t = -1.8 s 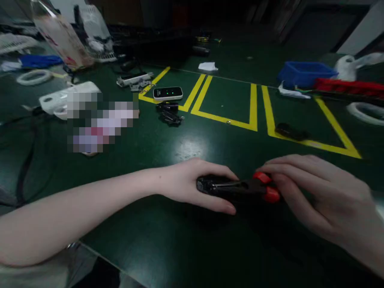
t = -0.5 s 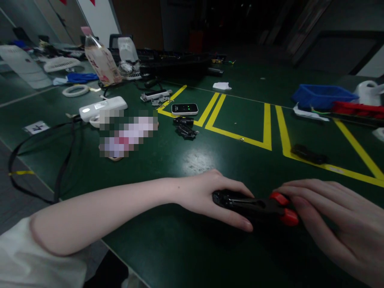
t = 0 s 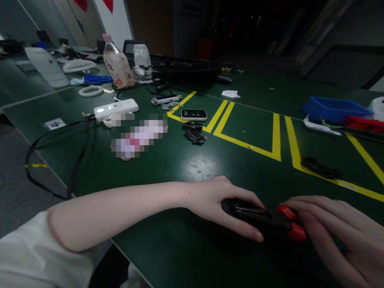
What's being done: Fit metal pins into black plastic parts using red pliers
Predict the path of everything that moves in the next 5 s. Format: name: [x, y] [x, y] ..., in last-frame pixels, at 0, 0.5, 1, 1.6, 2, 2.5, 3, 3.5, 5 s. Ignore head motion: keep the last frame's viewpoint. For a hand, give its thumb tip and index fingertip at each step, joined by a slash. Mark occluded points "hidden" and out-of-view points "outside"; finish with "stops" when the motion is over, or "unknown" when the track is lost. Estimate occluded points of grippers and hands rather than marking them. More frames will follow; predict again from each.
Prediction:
red-handled needle-nose pliers: [283, 222] [279, 219] [275, 216] [279, 219] [274, 219] [270, 220] [271, 220] [274, 221] [271, 219]
black plastic part: [240, 209] [239, 205] [235, 205] [235, 206] [233, 207] [234, 209] [234, 208] [234, 209] [231, 207]
left hand: [258, 246]/[267, 220] [257, 238]/[266, 217] [254, 240]/[264, 217] [253, 241]/[263, 217] [251, 241]/[262, 220] [251, 241]/[256, 220] [257, 240]/[252, 214] [258, 243]/[236, 213] [253, 239]/[237, 213]
right hand: [303, 218]/[284, 208] [298, 216]/[281, 205] [293, 213]/[276, 204] [297, 212]/[280, 206] [291, 212]/[276, 206] [288, 214]/[274, 207] stops

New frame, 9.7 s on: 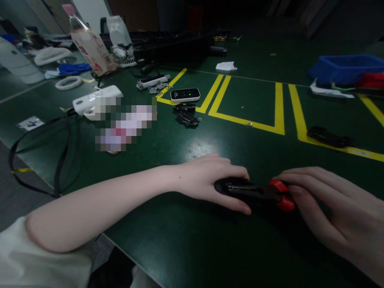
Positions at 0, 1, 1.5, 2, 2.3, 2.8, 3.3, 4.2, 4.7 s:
red-handled needle-nose pliers: [275, 194] [276, 194] [304, 183] [336, 161] [351, 153] [382, 179] [345, 170] [345, 205] [318, 229]
black plastic part: [232, 186] [232, 187] [232, 191] [234, 199] [233, 198] [229, 192] [224, 192] [235, 207] [238, 227]
left hand: [252, 216]/[242, 192] [252, 219]/[244, 194] [234, 221]/[256, 184] [221, 230]/[256, 173] [225, 226]/[253, 169] [219, 206]/[230, 183] [218, 208]/[229, 184] [242, 247]/[260, 201] [243, 251]/[260, 229]
right hand: [292, 189]/[278, 182] [292, 189]/[278, 180] [319, 187]/[297, 177] [316, 159]/[313, 144] [336, 151]/[329, 139] [324, 171]/[342, 166] [316, 168]/[301, 157] [300, 203]/[293, 195] [359, 269]/[297, 203]

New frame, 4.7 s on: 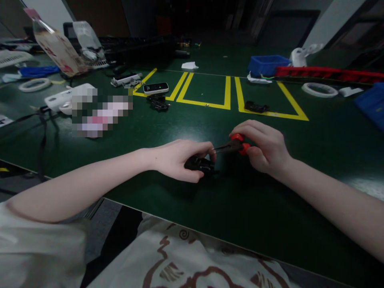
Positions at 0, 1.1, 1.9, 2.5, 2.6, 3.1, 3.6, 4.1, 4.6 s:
red-handled needle-nose pliers: [238, 146] [230, 150] [252, 142] [278, 137] [275, 136] [262, 144] [260, 144] [253, 148] [250, 147]
black plastic part: [200, 165] [206, 165] [227, 158] [241, 149] [240, 149] [233, 159] [230, 157] stops
left hand: [202, 175]/[213, 162] [214, 178]/[215, 163] [241, 175]/[234, 161] [259, 164]/[258, 139] [259, 167]/[258, 142] [252, 178]/[242, 165] [252, 172]/[240, 163] [250, 175]/[236, 164] [249, 174]/[237, 164]
right hand: [247, 150]/[232, 140] [234, 149]/[228, 139] [258, 131]/[251, 134] [285, 127]/[277, 124] [280, 126]/[274, 125] [268, 130]/[260, 135] [264, 134]/[258, 135] [250, 148]/[250, 145] [251, 146]/[247, 142]

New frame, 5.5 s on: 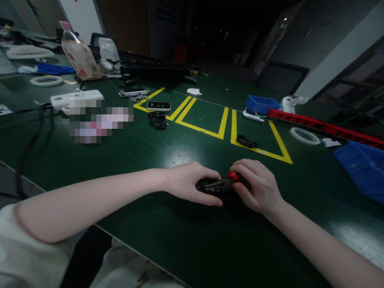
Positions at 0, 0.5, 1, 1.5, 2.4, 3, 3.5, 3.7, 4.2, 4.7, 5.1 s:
left hand: [223, 208]/[217, 193] [223, 210]/[214, 194] [223, 206]/[210, 190] [225, 204]/[201, 190] [224, 197]/[202, 187] [222, 199]/[201, 187] [223, 201]/[201, 187] [222, 203]/[201, 187] stops
right hand: [232, 180]/[230, 175] [230, 180]/[230, 177] [234, 176]/[230, 177] [235, 173]/[229, 176] [234, 168]/[232, 173] [232, 171]/[230, 175] [233, 171]/[230, 176] [230, 173]/[229, 178] [235, 172]/[230, 172] [242, 169]/[234, 168] [239, 170]/[233, 171]

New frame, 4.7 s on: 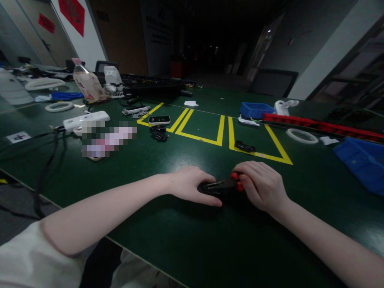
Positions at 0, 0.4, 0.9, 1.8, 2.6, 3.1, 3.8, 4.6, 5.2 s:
black plastic part: [211, 189] [210, 189] [210, 186] [211, 178] [208, 181] [206, 183] [205, 182] [207, 185] [206, 185]
left hand: [223, 208]/[206, 195] [222, 208]/[205, 195] [223, 203]/[209, 191] [221, 192]/[217, 178] [218, 196]/[215, 184] [215, 199]/[214, 188] [215, 198]/[213, 189] [217, 202]/[214, 189] [218, 203]/[215, 190]
right hand: [241, 173]/[233, 173] [237, 175]/[232, 176] [237, 173]/[233, 176] [234, 174]/[234, 174] [223, 185]/[229, 179] [218, 185]/[229, 181] [224, 177]/[230, 179] [225, 180]/[228, 176] [225, 181]/[229, 180]

